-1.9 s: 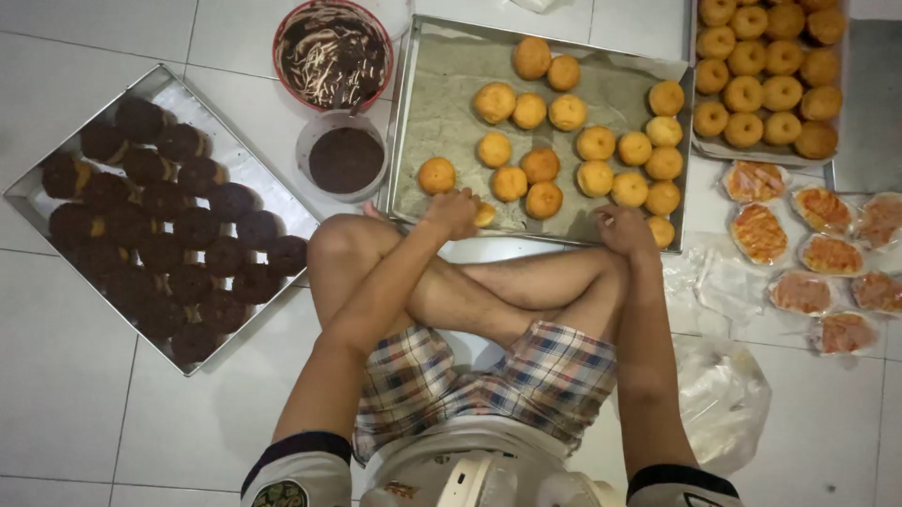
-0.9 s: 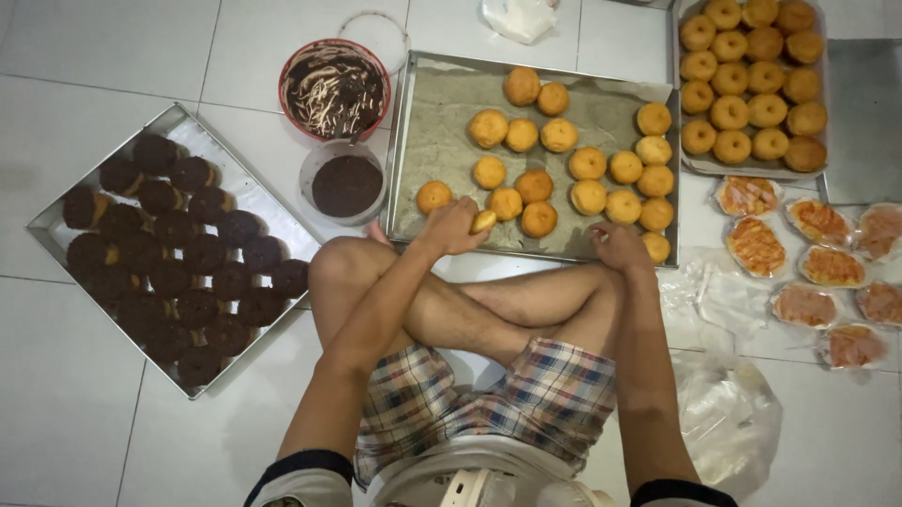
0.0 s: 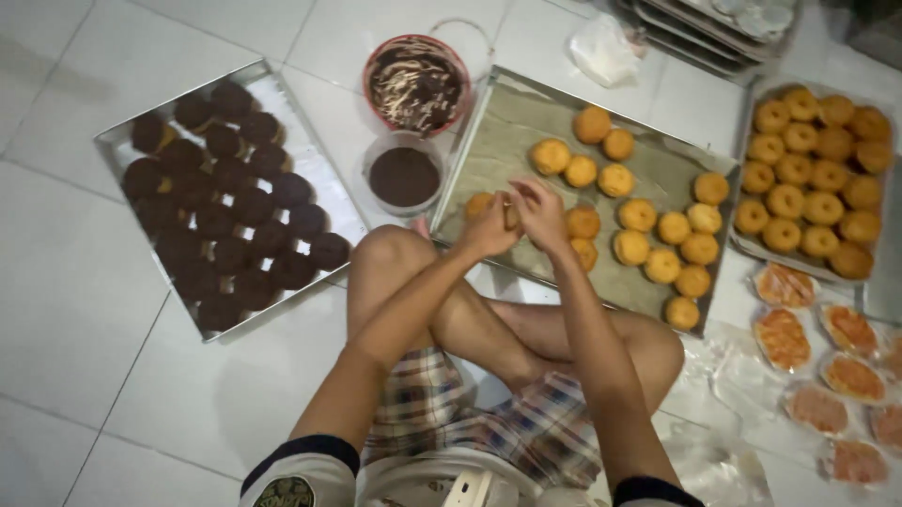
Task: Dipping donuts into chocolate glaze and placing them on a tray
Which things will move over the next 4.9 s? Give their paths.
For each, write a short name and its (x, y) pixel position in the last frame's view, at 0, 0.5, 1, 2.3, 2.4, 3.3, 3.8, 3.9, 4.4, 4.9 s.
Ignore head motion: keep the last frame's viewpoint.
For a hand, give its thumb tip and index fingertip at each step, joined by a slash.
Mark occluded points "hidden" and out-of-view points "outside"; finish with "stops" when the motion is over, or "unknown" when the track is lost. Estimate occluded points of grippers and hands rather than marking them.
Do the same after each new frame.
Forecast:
golden ring donut: (509, 215) (396, 125) (378, 141) (390, 145) (390, 145) (387, 143) stops
metal spoon: (434, 122) (436, 118) (436, 124) (456, 126) (456, 126) (454, 125) (464, 112) (466, 111) (472, 114) (459, 117)
left hand: (526, 230)/(509, 205) (387, 120)/(381, 112) (365, 139)/(362, 130) (380, 140)/(377, 132) (379, 140)/(375, 131) (376, 137)/(374, 129) stops
right hand: (511, 190)/(509, 181) (429, 115)/(431, 116) (431, 133)/(438, 131) (470, 117)/(471, 111) (471, 115)/(472, 110) (459, 124)/(467, 118) (472, 107)/(471, 110) (475, 110)/(474, 110) (485, 116)/(483, 115) (462, 126)/(453, 120)

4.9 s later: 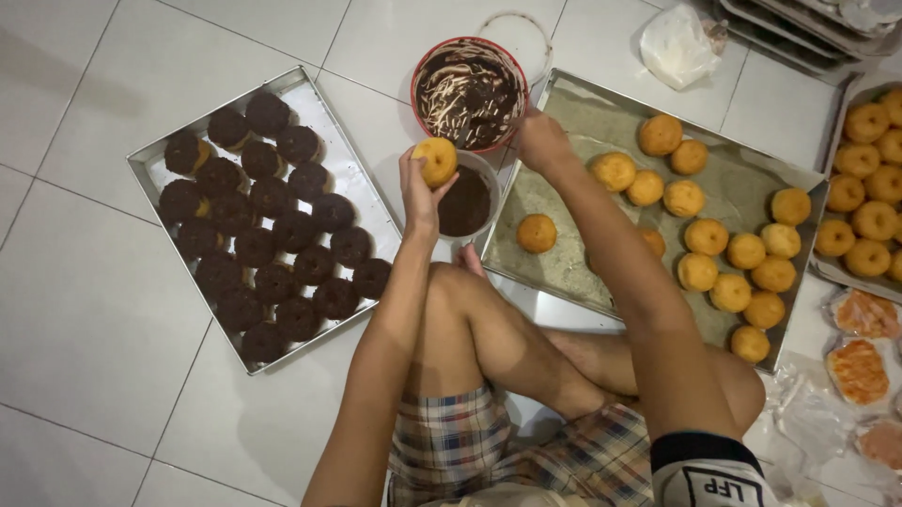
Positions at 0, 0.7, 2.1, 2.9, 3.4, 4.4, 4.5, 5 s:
golden ring donut: (434, 161) (436, 161) (479, 167) (610, 271) (603, 268) (601, 264) stops
metal spoon: (513, 124) (504, 139) (577, 188) (661, 330) (639, 324) (638, 311) stops
left hand: (422, 157)/(419, 144) (425, 157)/(421, 143) (453, 159)/(463, 145) (583, 269)/(603, 248) (579, 271)/(602, 236) (570, 262)/(593, 240) (572, 261)/(594, 237) (577, 263)/(593, 232)
right hand: (519, 138)/(507, 130) (520, 132)/(511, 134) (611, 215)/(602, 204) (674, 367)/(670, 353) (656, 359)/(655, 347) (658, 337)/(661, 325) (671, 341)/(670, 328) (665, 345)/(662, 333)

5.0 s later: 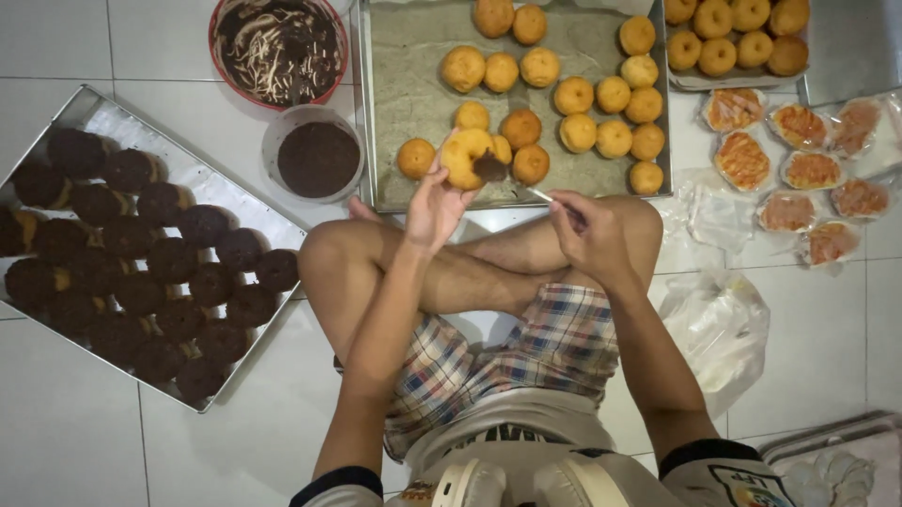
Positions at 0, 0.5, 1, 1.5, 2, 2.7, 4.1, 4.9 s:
metal spoon: (524, 186) (531, 189) (537, 178) (540, 171) (540, 168) (536, 166) (542, 165) (543, 162)
left hand: (447, 167)/(452, 131) (450, 173)/(456, 133) (450, 172)/(459, 135) (446, 173)/(458, 142) (460, 176)/(463, 138) stops
right hand: (553, 208)/(547, 199) (561, 205)/(552, 199) (570, 197)/(563, 189) (573, 193)/(563, 185) (571, 190)/(561, 183) (570, 183)/(557, 172) (580, 184)/(566, 176) (578, 182)/(564, 174)

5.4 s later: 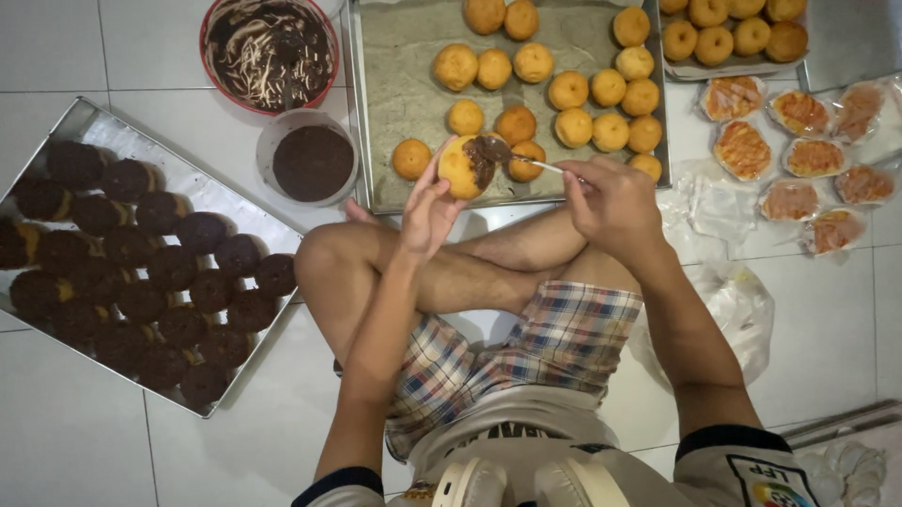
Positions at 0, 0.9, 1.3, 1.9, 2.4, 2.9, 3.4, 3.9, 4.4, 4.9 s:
metal spoon: (530, 161) (521, 170) (514, 183) (514, 184) (539, 165) (526, 170) (518, 168) (524, 172) (524, 182) (530, 168)
left hand: (446, 182)/(451, 142) (435, 174)/(443, 138) (439, 181)/(439, 143) (435, 182)/(442, 148) (450, 189)/(445, 146) (455, 192)/(446, 147) (435, 180)/(437, 144) (435, 178)/(430, 143) (453, 189)/(442, 144) (460, 192)/(448, 138)
right hand: (565, 176)/(553, 168) (556, 197)/(547, 183) (550, 204)/(537, 194) (547, 203)/(536, 194) (574, 185)/(560, 176) (562, 188)/(552, 179) (553, 184)/(541, 176) (561, 192)/(548, 183) (564, 200)/(549, 191) (565, 188)/(554, 177)

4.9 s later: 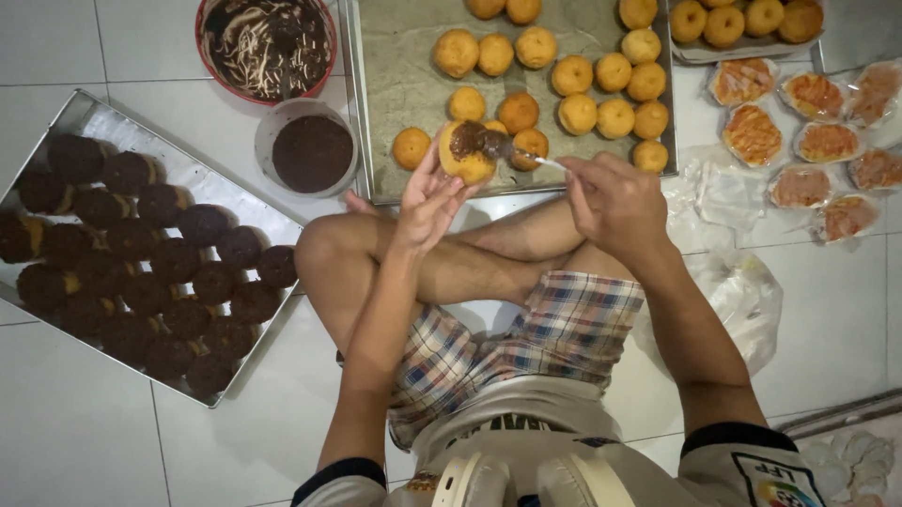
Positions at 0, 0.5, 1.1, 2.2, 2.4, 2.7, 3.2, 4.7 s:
golden ring donut: (467, 152) (469, 153) (472, 153) (455, 152) (453, 152) (454, 147) (458, 145) (229, 97)
metal spoon: (530, 156) (517, 166) (519, 168) (513, 171) (503, 176) (524, 164) (532, 169) (305, 35)
left hand: (459, 182)/(447, 127) (464, 182)/(448, 127) (467, 185)/(451, 127) (429, 174)/(428, 135) (428, 171)/(428, 136) (433, 169)/(425, 133) (439, 163)/(437, 129) (224, 116)/(205, 99)
right hand: (565, 176)/(555, 165) (557, 180)/(543, 170) (553, 181)/(543, 174) (558, 187)/(538, 173) (534, 192)/(523, 182) (564, 191)/(547, 179) (565, 185)/(565, 188) (328, 46)/(319, 32)

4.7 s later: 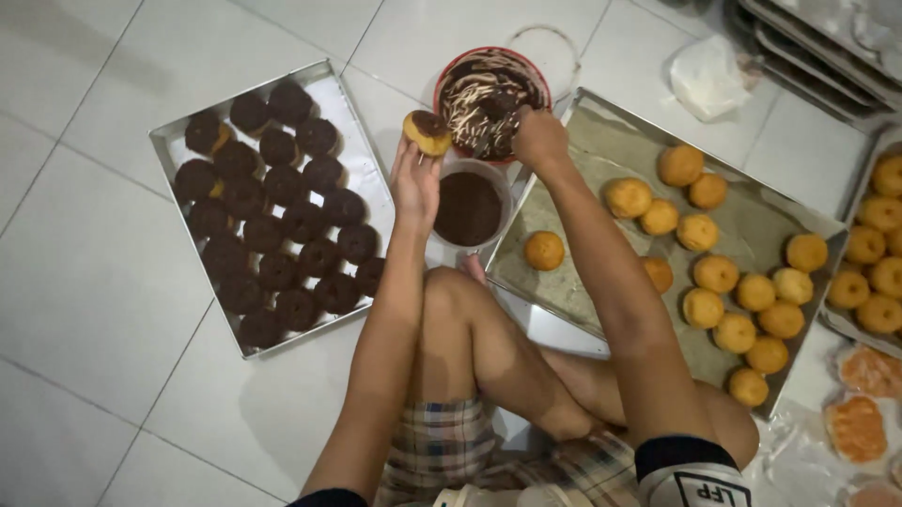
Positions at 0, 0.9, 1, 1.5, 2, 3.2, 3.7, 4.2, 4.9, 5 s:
golden ring donut: (427, 132) (417, 127) (417, 128) (420, 127) (421, 127) (552, 209) (622, 304) (635, 318) (623, 319) (621, 321)
metal spoon: (509, 115) (516, 117) (517, 119) (514, 137) (508, 133) (655, 240) (710, 345) (714, 389) (710, 382) (708, 385)
left hand: (414, 144)/(409, 123) (407, 139)/(401, 119) (405, 140)/(401, 120) (406, 141)/(402, 118) (406, 141)/(402, 118) (524, 230)/(537, 195) (581, 317)/(608, 289) (603, 338)/(624, 290) (602, 346)/(604, 284) (600, 351)/(601, 288)
right hand: (521, 134)/(520, 118) (535, 130)/(532, 122) (536, 133)/(533, 124) (523, 145)/(521, 141) (519, 135)/(508, 134) (685, 288)/(679, 266) (750, 401)/(750, 379) (761, 446)/(748, 425) (762, 438)/(748, 417) (763, 446)/(752, 424)

